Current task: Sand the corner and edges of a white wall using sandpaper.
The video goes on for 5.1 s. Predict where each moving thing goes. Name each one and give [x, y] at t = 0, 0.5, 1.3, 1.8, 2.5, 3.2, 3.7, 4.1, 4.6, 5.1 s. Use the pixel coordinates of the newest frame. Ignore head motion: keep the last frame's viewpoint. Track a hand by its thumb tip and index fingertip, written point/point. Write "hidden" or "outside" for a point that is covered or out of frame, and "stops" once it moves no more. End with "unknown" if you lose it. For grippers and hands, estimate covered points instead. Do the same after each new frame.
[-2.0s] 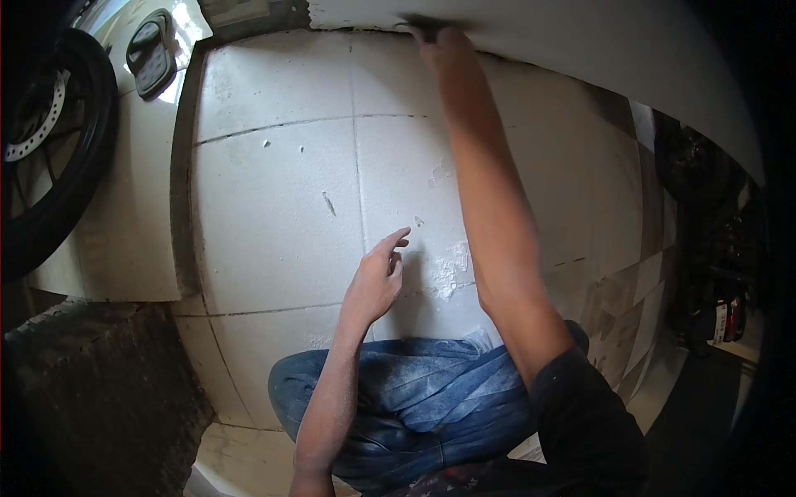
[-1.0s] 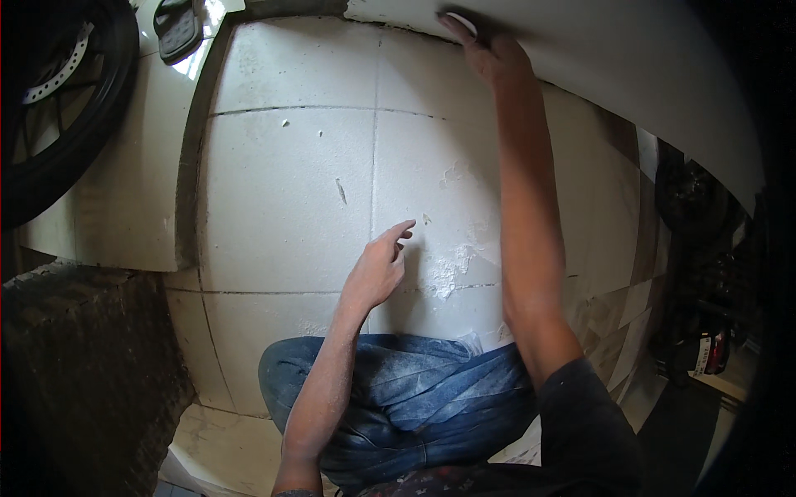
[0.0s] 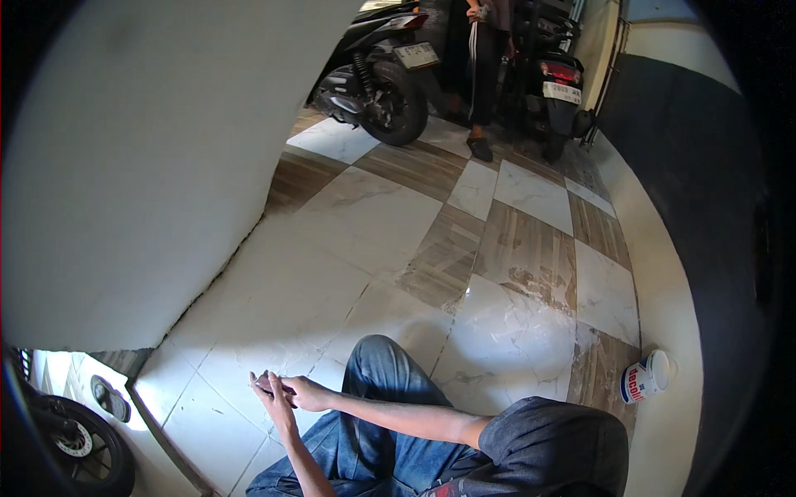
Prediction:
reddish-brown sandpaper piece: [272, 386] [271, 410] [288, 418] stops
dark gray scouring wad: hidden hidden hidden hidden [581, 213] [54, 423] hidden hidden hidden hidden
left hand: [271, 375]/[252, 371] [280, 404]/[261, 402] [230, 394]/[194, 387] unknown
right hand: [280, 390]/[268, 379] [430, 276]/[427, 268] [518, 256]/[515, 247] [544, 186]/[545, 180] [615, 205]/[611, 194] [239, 399]/[218, 366] [397, 324]/[386, 307] [397, 334]/[384, 320] [411, 317]/[399, 302] [401, 321]/[387, 305]

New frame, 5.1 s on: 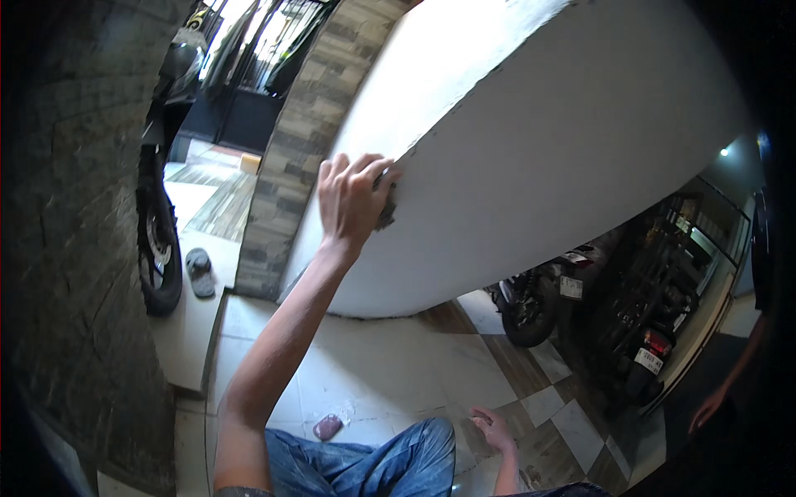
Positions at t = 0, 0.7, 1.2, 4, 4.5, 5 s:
reddish-brown sandpaper piece: [327, 427] [327, 427] [327, 427] [314, 432] [339, 415] [428, 400]
dark gray scouring wad: [381, 201] [372, 202] [550, 380] hidden hidden hidden
left hand: [395, 174]/[387, 164] [386, 178]/[379, 169] [559, 369]/[560, 339] unknown
right hand: [476, 420]/[474, 409] [473, 415]/[472, 401] [546, 386]/[565, 359] [309, 441]/[304, 424] [326, 427]/[330, 418] [424, 393]/[424, 393]

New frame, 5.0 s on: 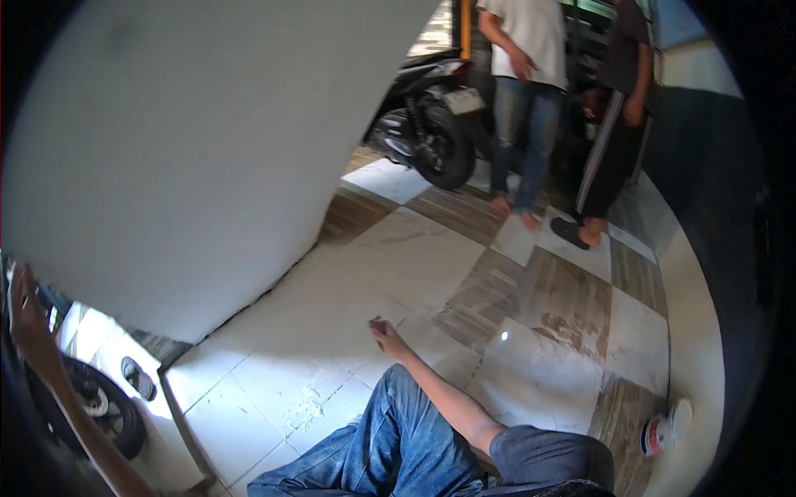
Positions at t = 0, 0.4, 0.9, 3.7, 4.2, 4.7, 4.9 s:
reddish-brown sandpaper piece: [378, 331] [393, 320] [394, 314] [397, 326] [407, 322] stops
right hand: [369, 326]/[372, 323] [387, 320]/[389, 314] [391, 314]/[396, 307] [397, 321]/[395, 323] [408, 307]/[405, 309] [406, 304]/[408, 301] [405, 305]/[411, 298]

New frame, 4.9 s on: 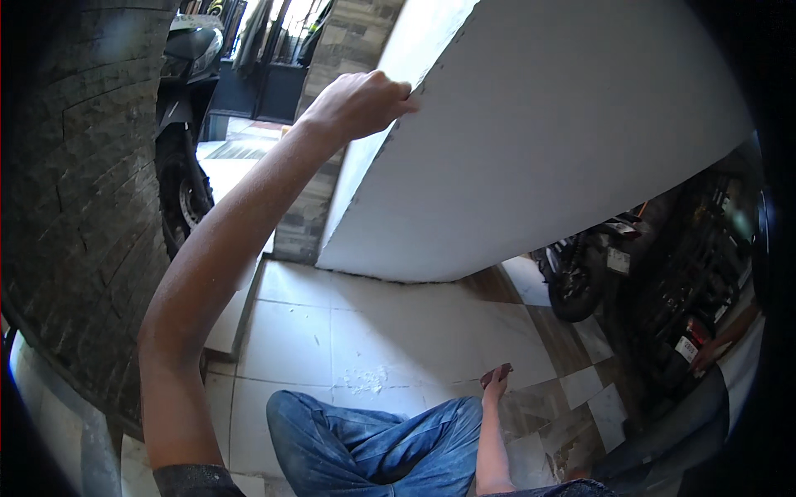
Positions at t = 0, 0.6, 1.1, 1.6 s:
left hand: [411, 109]/[394, 105] [484, 7]/outside [479, 14]/[462, 9] [408, 89]/[387, 62]

